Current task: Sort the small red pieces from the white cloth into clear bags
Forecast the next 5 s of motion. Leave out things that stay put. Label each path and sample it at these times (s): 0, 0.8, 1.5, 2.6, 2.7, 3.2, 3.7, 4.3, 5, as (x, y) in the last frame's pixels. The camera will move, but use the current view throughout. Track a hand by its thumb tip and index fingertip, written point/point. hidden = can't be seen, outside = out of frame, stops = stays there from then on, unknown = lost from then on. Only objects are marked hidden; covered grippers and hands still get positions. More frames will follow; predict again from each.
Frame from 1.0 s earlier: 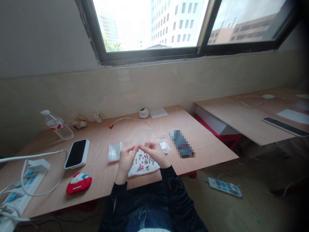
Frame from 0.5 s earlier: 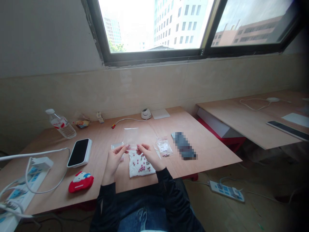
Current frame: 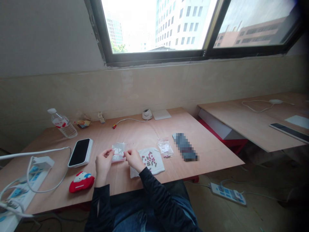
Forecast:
clear zip bag: (165, 147) (165, 147) (165, 142) (150, 146) (151, 146) (155, 151) (155, 152) (153, 152) (150, 149)
left hand: (114, 151)/(113, 150) (112, 153)/(106, 153) (149, 150)/(147, 146) (150, 144)/(150, 149) (151, 144)/(150, 149) (154, 147)/(153, 154) (153, 148)/(151, 155) (153, 150)/(151, 156) (149, 145)/(146, 152)
right hand: (124, 152)/(123, 158) (130, 152)/(131, 152) (161, 148)/(162, 144) (157, 139)/(159, 143) (156, 139)/(157, 146) (154, 144)/(153, 154) (154, 146)/(150, 156) (151, 149)/(152, 156) (151, 145)/(155, 151)

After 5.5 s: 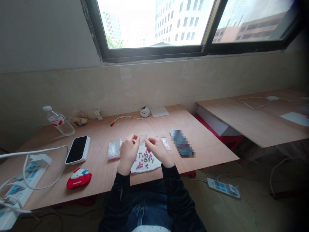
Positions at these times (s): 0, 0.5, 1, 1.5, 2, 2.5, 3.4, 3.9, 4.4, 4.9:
left hand: (139, 139)/(139, 141) (138, 142)/(143, 142) (140, 143)/(140, 137) (143, 145)/(146, 143) (145, 151)/(143, 144) (138, 155)/(137, 148) (136, 157)/(137, 152) (138, 154)/(136, 153) (136, 155)/(135, 154) (136, 144)/(136, 148)
right hand: (146, 142)/(148, 148) (144, 143)/(145, 149) (145, 138)/(146, 138) (148, 137)/(149, 138) (148, 139)/(154, 137) unknown

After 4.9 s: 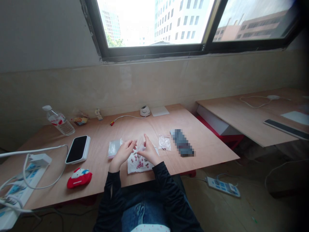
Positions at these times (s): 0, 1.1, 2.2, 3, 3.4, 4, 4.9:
clear zip bag: (141, 145) (139, 147) (140, 142) (142, 146) (140, 141) (142, 134) (140, 132)
left hand: (136, 143)/(137, 148) (141, 143)/(142, 146) (138, 137)/(140, 139) (145, 140)/(147, 141) (138, 135)/(140, 134) (143, 142)/(142, 148) (144, 141)/(139, 152)
right hand: (138, 152)/(144, 134) (140, 150)/(139, 150) (139, 152)/(137, 156) (145, 144)/(140, 147) (143, 152)/(139, 150) (146, 141)/(145, 140) (149, 140)/(155, 148)

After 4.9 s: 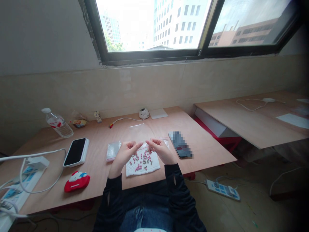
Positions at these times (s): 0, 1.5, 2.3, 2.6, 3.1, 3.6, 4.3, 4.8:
clear zip bag: (139, 135) (138, 131) (138, 131) (138, 131) (139, 131) (139, 131) (141, 131) (147, 135)
left hand: (143, 144)/(138, 155) (141, 144)/(140, 146) (141, 144)/(140, 147) (141, 144)/(141, 147) (142, 144)/(142, 147) (142, 144)/(142, 146) (141, 142)/(140, 150) (143, 145)/(144, 154)
right hand: (147, 142)/(154, 150) (145, 143)/(144, 144) (145, 143)/(145, 144) (145, 143)/(145, 144) (145, 144)/(144, 144) (145, 143)/(145, 144) (145, 143)/(145, 144) (143, 147)/(142, 152)

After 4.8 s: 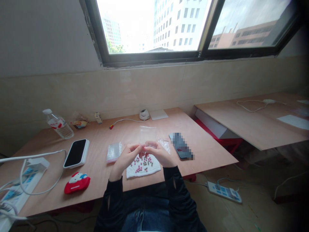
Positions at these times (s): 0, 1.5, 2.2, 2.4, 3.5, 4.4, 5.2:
clear zip bag: (147, 136) (141, 134) (117, 148) (114, 151) (114, 152) hidden hidden
clear zip bag: (165, 146) (165, 146) (165, 146) (165, 146) (165, 146) (158, 145) hidden
left hand: (144, 146)/(144, 155) (136, 143)/(132, 155) (113, 150)/(113, 158) (109, 155)/(110, 161) unknown
right hand: (143, 149)/(143, 153) (137, 145)/(143, 156) (122, 150)/(123, 155) (118, 154)/(121, 156) (140, 148)/(141, 149) (160, 147)/(159, 143) (140, 141)/(136, 143)

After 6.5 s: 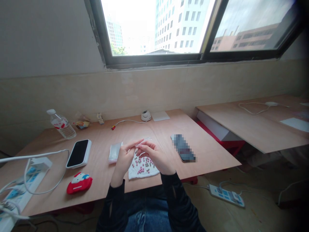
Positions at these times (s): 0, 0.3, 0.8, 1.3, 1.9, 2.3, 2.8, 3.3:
left hand: (138, 147)/(143, 142) (137, 147)/(144, 140) (142, 147)/(144, 144) (142, 148)/(145, 146) (142, 147)/(144, 148) (143, 147)/(144, 150) (141, 147)/(142, 149) (141, 146)/(141, 147)
right hand: (140, 145)/(137, 148) (141, 146)/(139, 149) (143, 146)/(140, 150) (146, 145)/(141, 151) (143, 147)/(141, 156) stops

